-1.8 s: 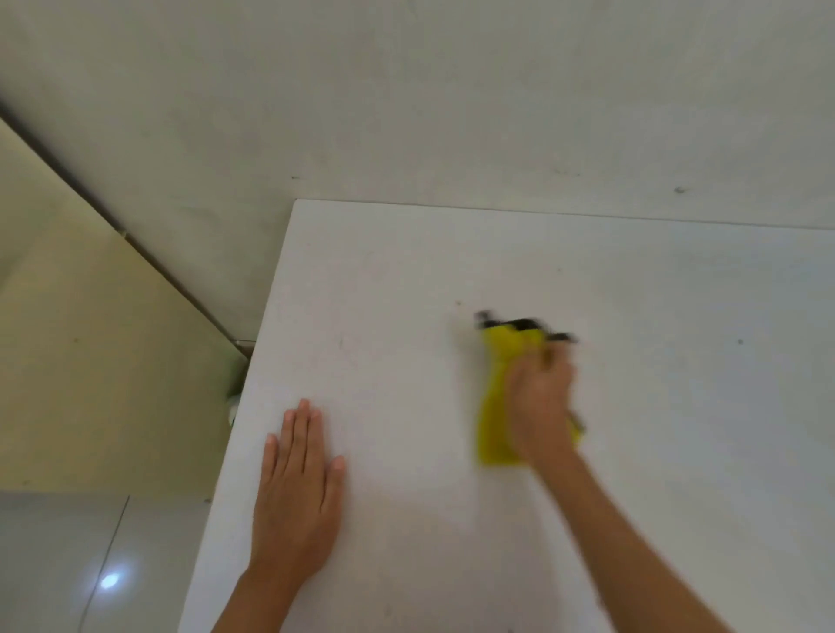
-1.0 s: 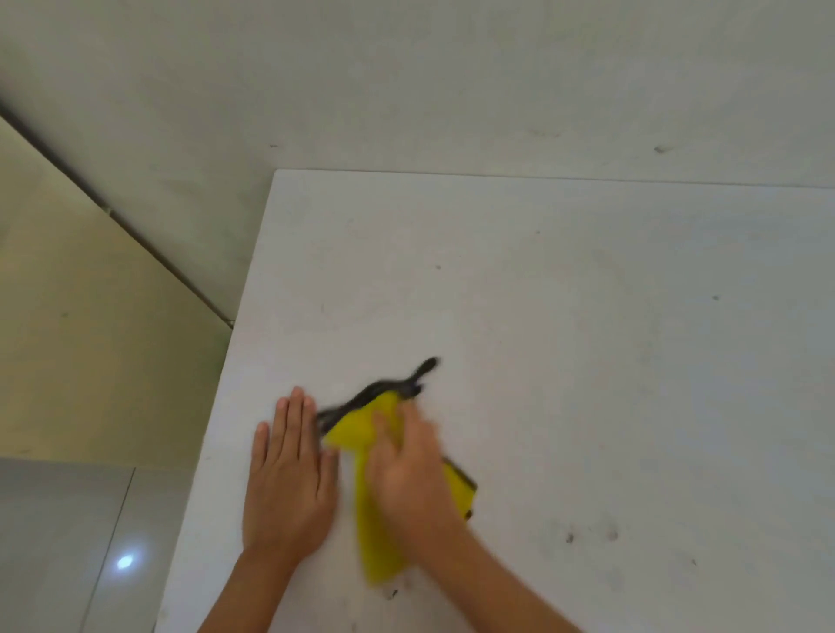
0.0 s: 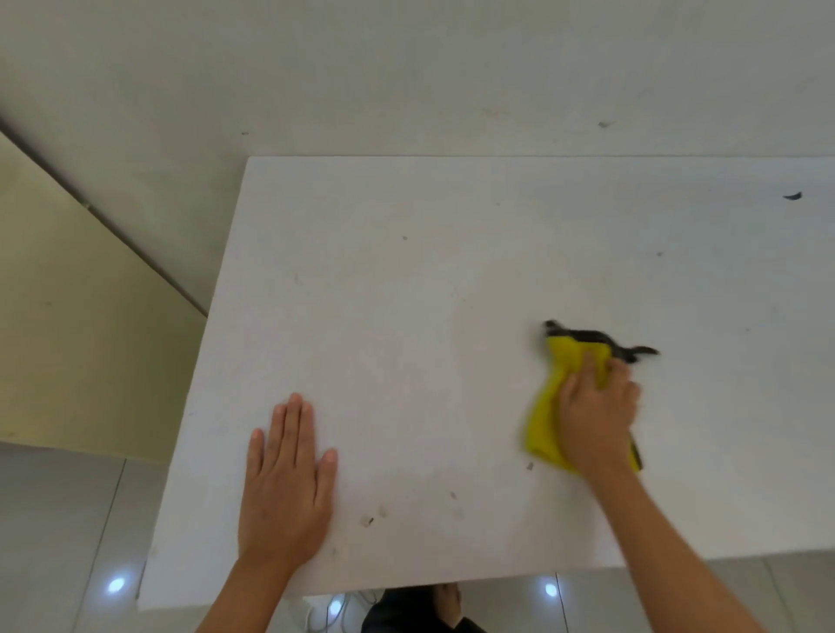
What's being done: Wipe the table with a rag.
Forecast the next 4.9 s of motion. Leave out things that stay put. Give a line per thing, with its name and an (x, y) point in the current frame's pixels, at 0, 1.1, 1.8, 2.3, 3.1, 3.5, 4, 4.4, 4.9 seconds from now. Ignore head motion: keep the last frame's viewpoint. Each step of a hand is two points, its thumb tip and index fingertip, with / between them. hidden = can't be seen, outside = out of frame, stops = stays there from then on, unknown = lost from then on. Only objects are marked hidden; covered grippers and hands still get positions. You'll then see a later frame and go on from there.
yellow rag with black trim: (583, 398) (354, 457) (367, 392) (427, 357) (513, 339) (426, 325) (574, 317) (683, 272) (648, 246)
left hand: (328, 451)/(303, 400) (320, 415)/(300, 416) (379, 358)/(335, 338) (463, 330)/(418, 310) (552, 333)/(528, 310) (468, 313)/(424, 295) (507, 271)/(482, 249) (529, 273)/(485, 248) (531, 270)/(491, 240)
right hand: (574, 388)/(581, 379) (501, 385)/(509, 377) (544, 387)/(566, 371) (548, 382)/(564, 376) (550, 380)/(568, 355) (600, 365)/(609, 354) (559, 283)/(579, 265) (689, 242)/(699, 234) (642, 220)/(648, 214)

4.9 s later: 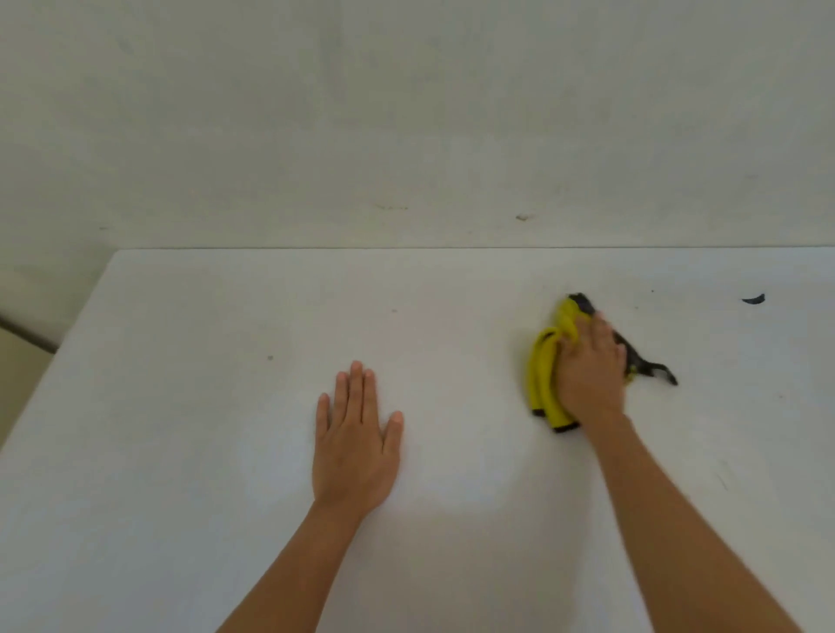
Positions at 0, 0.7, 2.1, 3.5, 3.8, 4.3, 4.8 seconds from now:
yellow rag with black trim: (574, 363) (447, 320) (431, 318) (627, 364) (561, 416) (509, 486) (658, 458)
left hand: (399, 417)/(368, 364) (274, 401)/(250, 360) (423, 330)/(401, 286) (454, 404)/(414, 382) (454, 426)/(421, 383) (435, 494)/(397, 433) (425, 562)/(385, 487)
right hand: (561, 336)/(578, 320) (417, 330)/(434, 328) (438, 285)/(457, 258) (627, 342)/(621, 329) (554, 396)/(553, 362) (499, 488)/(483, 422) (660, 439)/(673, 412)

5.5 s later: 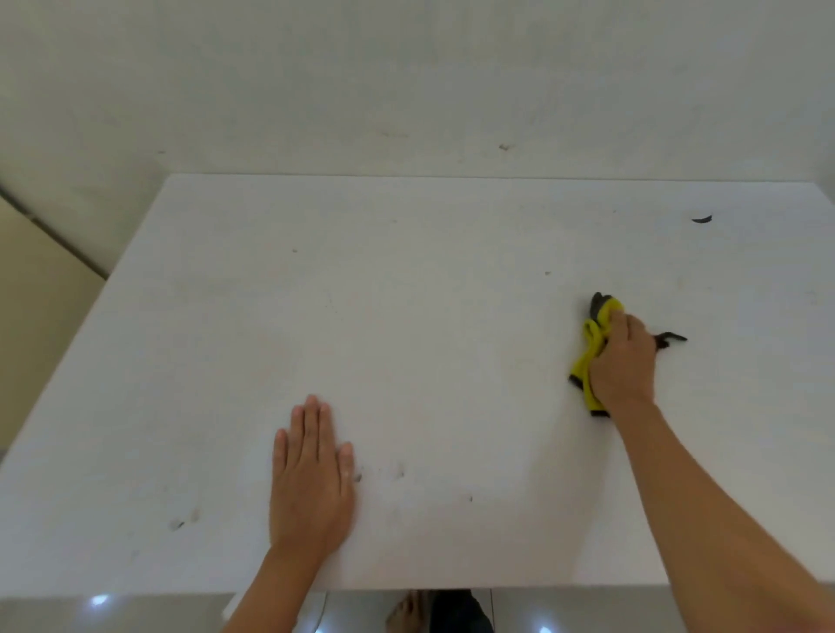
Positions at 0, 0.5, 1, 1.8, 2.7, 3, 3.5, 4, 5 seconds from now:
yellow rag with black trim: (604, 355) (569, 417) (533, 431) (670, 316) (636, 272) (615, 281) (584, 316) (732, 245) (678, 219)
left hand: (342, 444)/(314, 407) (393, 451)/(358, 421) (516, 386)/(485, 352) (593, 323)/(553, 297) (577, 327)/(547, 304) (578, 327)/(546, 303) (576, 329)/(546, 308) (632, 280)/(577, 254) (641, 242)/(603, 217)
right hand: (605, 334)/(620, 321) (574, 403)/(577, 373) (518, 418)/(511, 384) (659, 301)/(655, 286) (641, 258)/(628, 230) (605, 260)/(595, 255) (572, 308)/(562, 284) (744, 245)/(744, 209) (679, 214)/(668, 190)

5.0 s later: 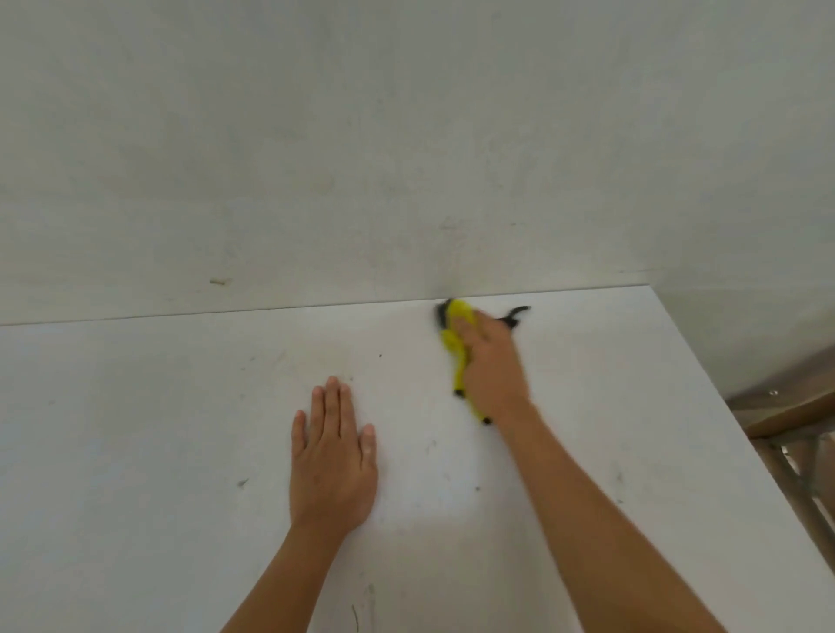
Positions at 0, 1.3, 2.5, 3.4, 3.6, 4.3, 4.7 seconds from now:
yellow rag with black trim: (468, 354) (643, 325) (633, 326) (555, 403) (509, 493) (565, 518) (639, 498)
left hand: (362, 430)/(333, 380) (490, 367)/(453, 327) (490, 366)/(453, 330) (478, 413)/(446, 369) (455, 489)/(425, 457) (453, 503)/(418, 458) (479, 543)/(431, 471)
right hand: (469, 347)/(456, 314) (631, 313)/(629, 299) (627, 309)/(629, 295) (549, 411)/(537, 373) (514, 486)/(490, 457) (558, 513)/(545, 457) (603, 481)/(599, 446)

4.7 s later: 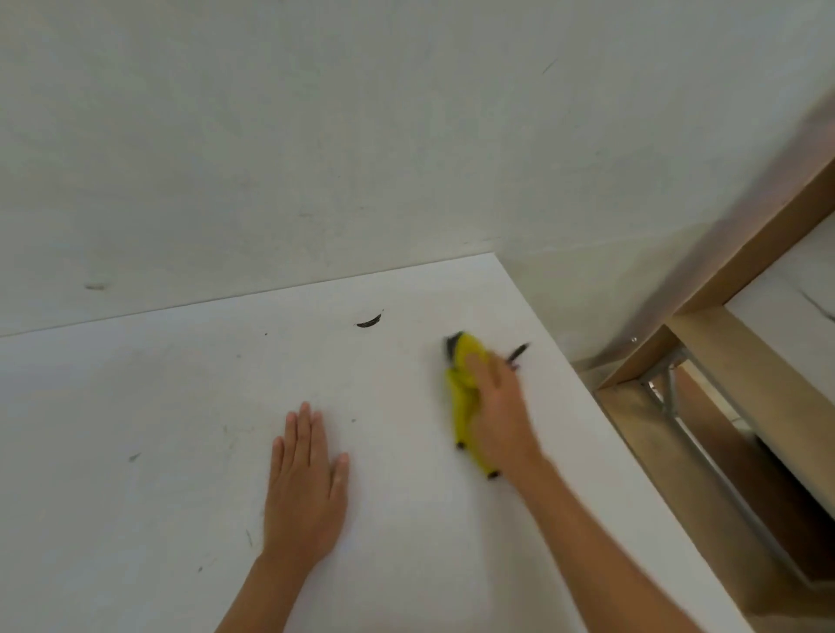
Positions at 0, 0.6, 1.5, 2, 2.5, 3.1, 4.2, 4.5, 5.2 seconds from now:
yellow rag with black trim: (474, 399) (523, 456) outside outside outside outside outside outside outside
left hand: (344, 450)/(311, 413) (343, 554)/(319, 517) outside outside outside (342, 579)/(356, 610) outside outside outside
right hand: (447, 392)/(443, 368) (526, 447)/(514, 411) outside/(437, 626) outside/(666, 614) outside/(544, 601) outside/(374, 600) outside outside outside

